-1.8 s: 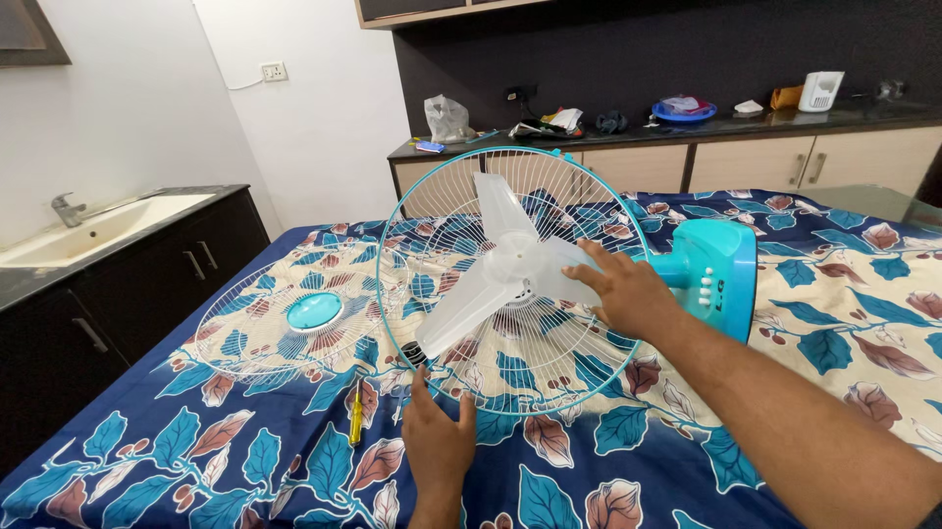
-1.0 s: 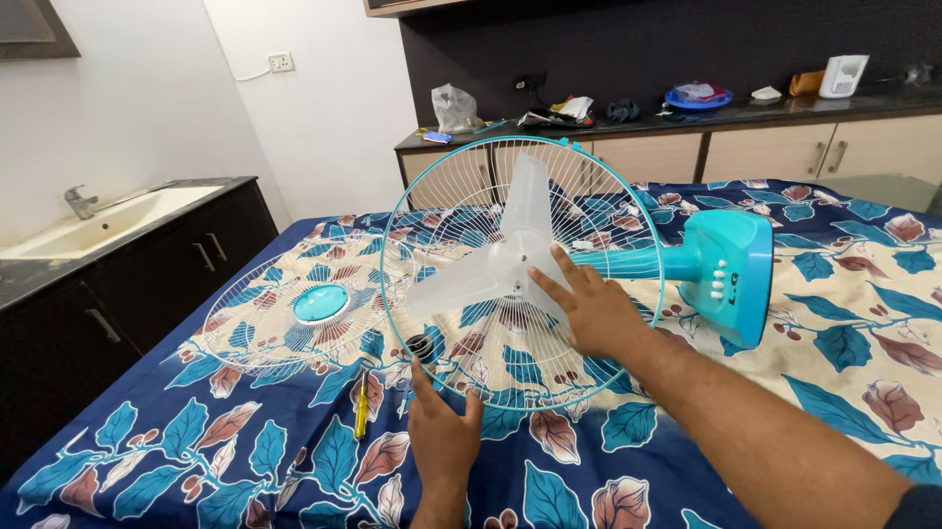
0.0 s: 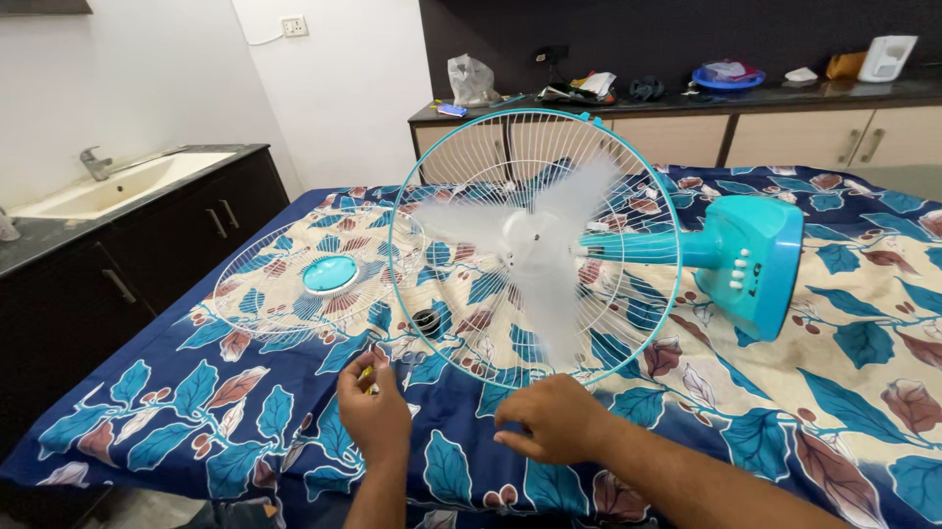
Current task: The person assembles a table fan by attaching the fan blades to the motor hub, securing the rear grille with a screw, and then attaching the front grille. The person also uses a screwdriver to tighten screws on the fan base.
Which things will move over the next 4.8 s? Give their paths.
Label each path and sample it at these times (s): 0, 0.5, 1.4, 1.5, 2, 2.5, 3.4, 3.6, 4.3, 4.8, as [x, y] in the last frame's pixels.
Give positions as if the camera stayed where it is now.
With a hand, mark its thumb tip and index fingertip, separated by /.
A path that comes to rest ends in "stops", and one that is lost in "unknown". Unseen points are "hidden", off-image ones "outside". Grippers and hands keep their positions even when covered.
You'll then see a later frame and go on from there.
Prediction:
black blade locking knob: [427, 322] [427, 322] [401, 296] [378, 298] [465, 346] [559, 262] [523, 230] [526, 231] [526, 228] [523, 222]
left hand: [381, 362]/[371, 359] [359, 374]/[353, 370] [401, 306]/[401, 294] [377, 305]/[371, 300] [457, 362]/[469, 355] [524, 269]/[500, 240] [531, 277]/[498, 227] [530, 278]/[495, 227] stops
right hand: [500, 442]/[506, 430] [431, 451]/[433, 435] [435, 430]/[436, 418] [435, 426]/[433, 416] [471, 362]/[462, 322] [565, 277]/[566, 248] [533, 242]/[518, 223] [518, 249]/[530, 219] [513, 248]/[543, 230] [518, 241]/[535, 199]

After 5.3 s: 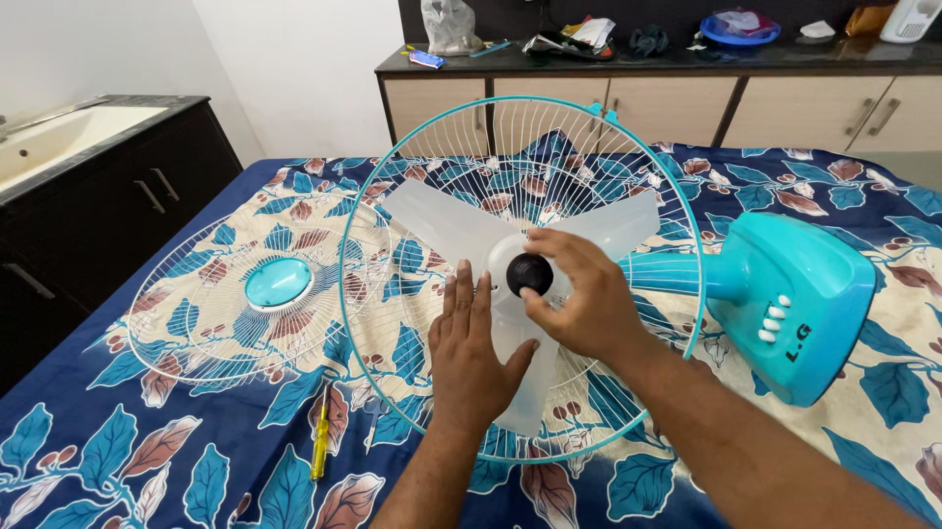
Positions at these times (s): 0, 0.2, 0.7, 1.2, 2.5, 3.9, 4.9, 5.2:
left hand: [533, 346]/[481, 276] [532, 344]/[482, 275] [544, 329]/[506, 324] [538, 337]/[515, 284] [514, 351]/[507, 357] [517, 352]/[511, 360] [535, 365]/[529, 376] [568, 363]/[563, 371]
right hand: [529, 292]/[532, 250] [526, 292]/[532, 263] [560, 312]/[568, 242] [559, 310]/[559, 250] [515, 293]/[528, 264] [512, 293]/[533, 268] [527, 296]/[521, 270] [512, 271]/[563, 277]

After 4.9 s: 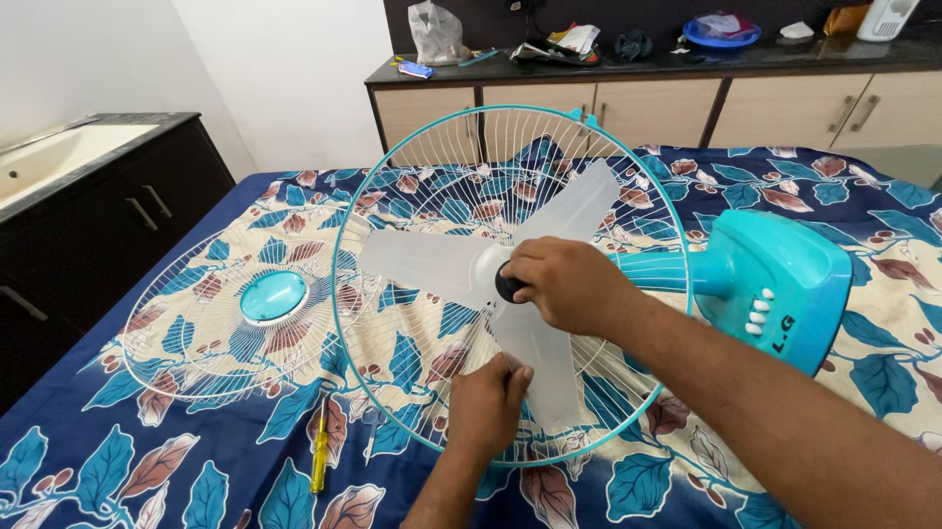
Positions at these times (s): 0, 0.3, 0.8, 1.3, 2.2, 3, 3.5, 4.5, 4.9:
teal table fan with rear grille: [596, 279] [596, 279] [596, 279] [596, 279] [596, 279] [596, 279] [603, 269] [810, 221] [876, 231]
translucent three-blade fan rotor: [506, 276] [513, 273] [511, 273] [511, 274] [525, 274] [525, 274] [528, 273] [688, 212] [741, 231]
black blade locking knob: [514, 282] [521, 276] [517, 275] [515, 276] [528, 274] [528, 274] [530, 272] [689, 211] [744, 231]
white wire front grille: [259, 306] [259, 306] [259, 306] [259, 306] [259, 306] [259, 321] [259, 333] stops
round teal grille cap: [272, 295] [272, 295] [272, 295] [272, 295] [272, 295] [268, 314] [264, 322] stops
left hand: [527, 369]/[522, 380] [560, 367]/[555, 374] [526, 371]/[524, 372] [426, 305]/[408, 314] [253, 388]/[259, 393] [233, 410]/[215, 434] [399, 374]/[410, 368] [517, 263]/[535, 268] [573, 265]/[592, 273]
right hand: [517, 301]/[510, 276] [501, 277]/[552, 281] [502, 282]/[543, 284] [502, 284]/[545, 286] [426, 473]/[432, 446] [432, 470]/[437, 446] [656, 299]/[707, 285] outside outside

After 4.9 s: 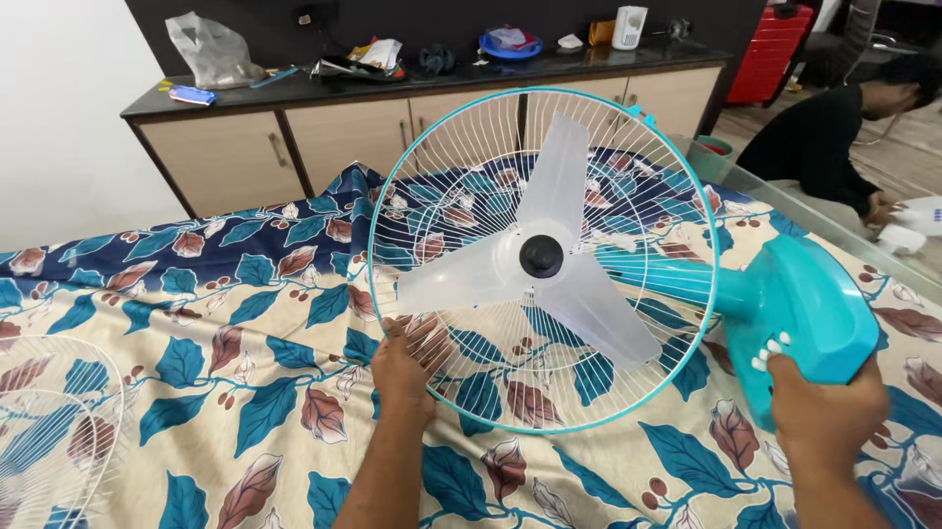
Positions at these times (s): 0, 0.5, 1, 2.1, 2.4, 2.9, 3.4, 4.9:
teal table fan with rear grille: [626, 272] [305, 417] stops
translucent three-blade fan rotor: [537, 257] [456, 321] stops
white wire front grille: [37, 448] [37, 448] [37, 448] [37, 448] [37, 448] outside [199, 420] [214, 418]
round teal grille cap: outside outside outside outside outside outside [185, 414] [184, 416]
left hand: [385, 321]/[413, 320] [265, 368]/[290, 351] outside outside outside outside outside outside
right hand: [778, 355]/[815, 345] [689, 353]/[768, 337] [317, 480]/[323, 434] outside [270, 476]/[278, 473] [349, 449]/[334, 454] [313, 427]/[314, 454] [319, 435]/[319, 455]

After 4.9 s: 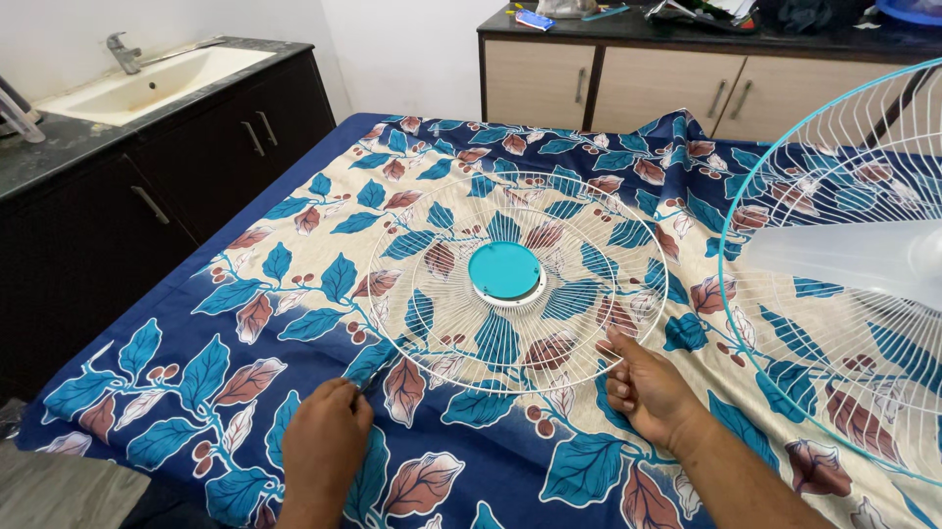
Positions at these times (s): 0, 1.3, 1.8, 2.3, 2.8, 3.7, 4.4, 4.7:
white wire front grille: [511, 284] [522, 325] [529, 324] [553, 224] [509, 309] [513, 342] stops
round teal grille cap: [503, 270] [512, 311] [457, 276] [407, 317] [505, 350] [514, 334] stops
left hand: [362, 394]/[354, 388] [452, 338]/[423, 306] [409, 282]/[403, 297] [367, 336]/[374, 352] [455, 427]/[406, 381] [527, 374]/[517, 334] [519, 375]/[516, 356] [520, 379]/[515, 357]
right hand: [616, 332]/[599, 349] [696, 376]/[667, 367] [699, 365]/[674, 363] [724, 327]/[698, 332] [682, 368]/[646, 370] [651, 337]/[671, 315] [689, 393]/[714, 414] [680, 416]/[715, 442]

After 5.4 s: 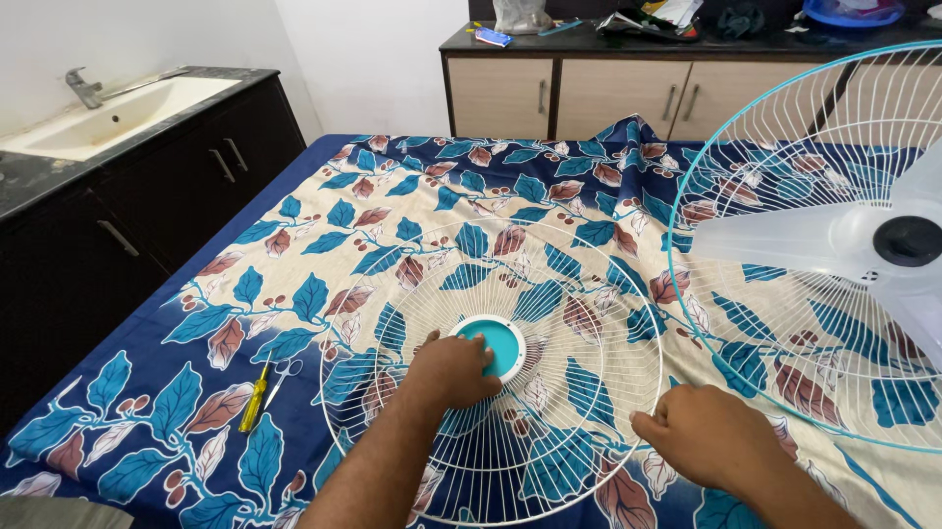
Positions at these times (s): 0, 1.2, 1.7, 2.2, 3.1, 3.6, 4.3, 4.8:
left hand: [491, 383]/[487, 358] [338, 366]/[346, 346] [340, 359]/[348, 335] [331, 361]/[338, 336] [339, 351]/[342, 322] [337, 353]/[341, 326] [454, 346]/[452, 317] [494, 385]/[493, 354]
right hand: [636, 419]/[678, 448] [513, 366]/[483, 354] [510, 369]/[483, 355] [514, 369]/[484, 355] [511, 366]/[487, 356] [512, 368]/[486, 357] [614, 280]/[629, 270] [648, 345]/[648, 357]

